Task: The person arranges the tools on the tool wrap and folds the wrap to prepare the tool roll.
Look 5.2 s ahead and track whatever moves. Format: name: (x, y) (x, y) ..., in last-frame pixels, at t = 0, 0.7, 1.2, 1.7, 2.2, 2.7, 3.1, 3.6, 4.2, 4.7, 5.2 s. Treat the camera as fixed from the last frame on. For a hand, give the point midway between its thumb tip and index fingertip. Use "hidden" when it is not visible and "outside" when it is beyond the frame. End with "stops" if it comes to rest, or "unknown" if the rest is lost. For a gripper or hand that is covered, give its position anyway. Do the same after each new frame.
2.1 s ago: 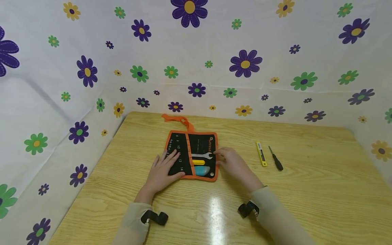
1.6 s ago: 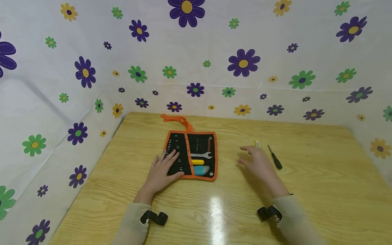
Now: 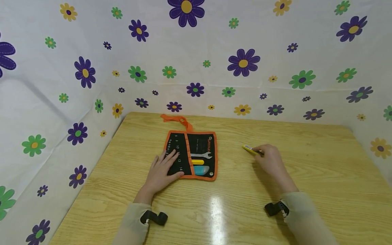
slim yellow utility knife with label: (252, 150) (246, 147) (241, 148) (233, 147) (218, 146) (207, 146) (202, 146) (201, 147) (199, 147) (195, 148) (192, 147)
right hand: (255, 151) (248, 144) (246, 142) (240, 142) (228, 141) (216, 140) (210, 141) (209, 146) (208, 144) (203, 146) (198, 147)

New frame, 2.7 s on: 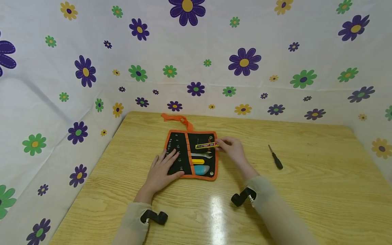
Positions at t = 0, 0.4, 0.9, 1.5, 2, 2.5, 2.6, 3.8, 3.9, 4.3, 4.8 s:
slim yellow utility knife with label: (207, 146) (202, 145) (201, 146) (200, 146) (195, 147) stops
right hand: (216, 140) (211, 140) (210, 146) (209, 144) (203, 146) (199, 147) (198, 147) (217, 147) (222, 149) (241, 151) (270, 152)

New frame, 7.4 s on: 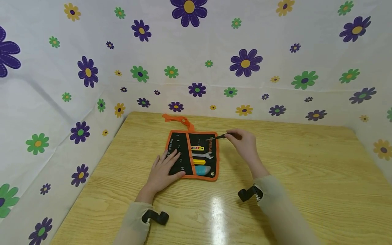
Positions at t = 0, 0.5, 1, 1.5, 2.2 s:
black-handled screwdriver: (222, 137) (208, 139) (203, 140) (196, 140) (194, 141)
right hand: (226, 133) (213, 134) (206, 138) (200, 138) (197, 141)

